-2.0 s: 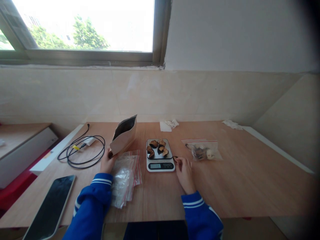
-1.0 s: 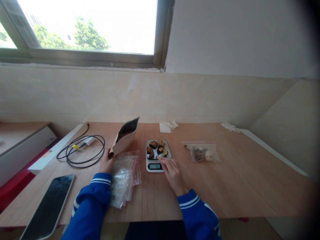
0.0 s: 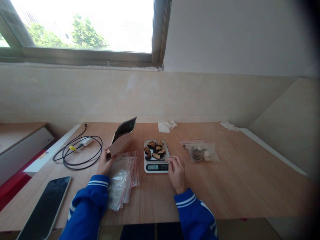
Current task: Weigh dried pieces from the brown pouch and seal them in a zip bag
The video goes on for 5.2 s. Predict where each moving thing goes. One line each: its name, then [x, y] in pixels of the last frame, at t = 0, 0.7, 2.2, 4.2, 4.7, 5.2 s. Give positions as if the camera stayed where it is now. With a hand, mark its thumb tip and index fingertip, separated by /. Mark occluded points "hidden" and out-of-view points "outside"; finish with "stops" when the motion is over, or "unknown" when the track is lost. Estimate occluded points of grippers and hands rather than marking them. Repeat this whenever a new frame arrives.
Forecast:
brown paper pouch: [123, 138] [115, 135] [117, 138] stops
clear zip bag: [119, 180] [119, 180] [124, 187] hidden hidden [142, 163]
left hand: [117, 155]/[112, 147] [111, 151]/[108, 147] [121, 180]/[124, 173] unknown
right hand: [172, 163]/[165, 162] [174, 164]/[168, 165] [135, 180]/[134, 180] [156, 156]/[155, 150] [157, 155]/[155, 153] [159, 148]/[156, 150]

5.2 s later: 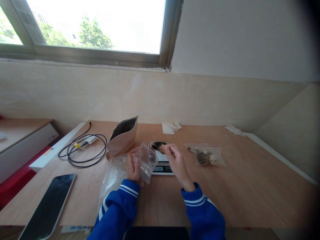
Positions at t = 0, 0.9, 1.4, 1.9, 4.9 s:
dried brown pieces: [160, 147] [155, 152] [156, 147] [157, 148] [142, 161]
left hand: [138, 160]/[139, 157] [138, 164]/[139, 160] [131, 157]/[133, 156] unknown
right hand: [166, 149]/[162, 151] [153, 150]/[148, 147] [156, 145]/[155, 140] [154, 151]/[152, 147] [140, 173]/[149, 152]

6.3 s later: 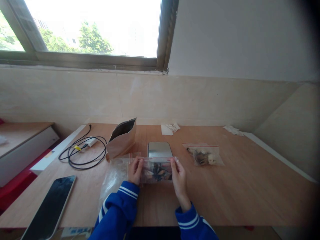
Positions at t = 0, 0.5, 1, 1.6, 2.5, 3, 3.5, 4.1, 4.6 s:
clear zip bag: [157, 170] [162, 171] [164, 172] [164, 173] [161, 172] stops
dried brown pieces: [158, 171] [162, 173] [164, 174] [164, 175] [161, 173] stops
left hand: [143, 160]/[145, 162] [148, 161]/[147, 162] [149, 162]/[149, 164] [149, 164]/[149, 165] [150, 163]/[149, 161] [149, 164]/[150, 163] stops
right hand: [173, 160]/[168, 160] [179, 163]/[175, 164] [185, 165]/[180, 167] [185, 166]/[181, 168] [178, 166]/[178, 163] [179, 166]/[178, 165] [178, 166]/[177, 164] [173, 166]/[171, 164] [173, 167]/[172, 165]

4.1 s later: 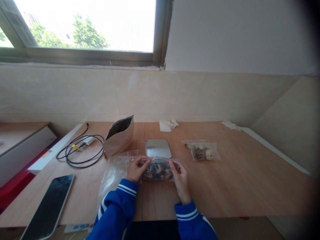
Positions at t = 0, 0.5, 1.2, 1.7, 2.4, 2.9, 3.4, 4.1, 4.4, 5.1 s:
left hand: [150, 161]/[149, 160] [149, 161]/[148, 162] [151, 162]/[150, 162] [151, 163]/[151, 163] [154, 165]/[151, 164] [154, 165]/[152, 166] [156, 167]/[153, 163] [155, 167]/[154, 168] stops
right hand: [171, 163]/[169, 161] [171, 163]/[170, 162] [167, 165]/[165, 162] [167, 165]/[166, 163] [166, 166]/[164, 163] [164, 167]/[162, 167] [163, 167]/[160, 165] [161, 167]/[159, 167] stops

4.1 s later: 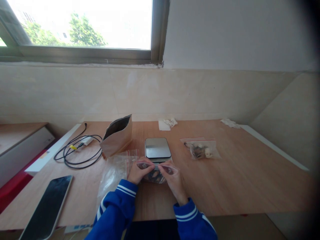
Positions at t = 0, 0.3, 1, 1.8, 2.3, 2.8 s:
clear zip bag: [155, 172] [155, 172] [155, 172] [160, 174] [204, 160] [202, 161]
dried brown pieces: [155, 175] [155, 175] [155, 175] [160, 176] [205, 163] [202, 162]
left hand: [154, 166]/[152, 167] [155, 167]/[154, 165] [155, 167]/[154, 166] [150, 162]/[154, 164] [128, 161]/[129, 157] [118, 151]/[97, 143]
right hand: [160, 166]/[158, 167] [160, 166]/[158, 166] [158, 165]/[157, 166] [180, 163]/[170, 165] [223, 146]/[219, 146] [201, 162]/[203, 153]

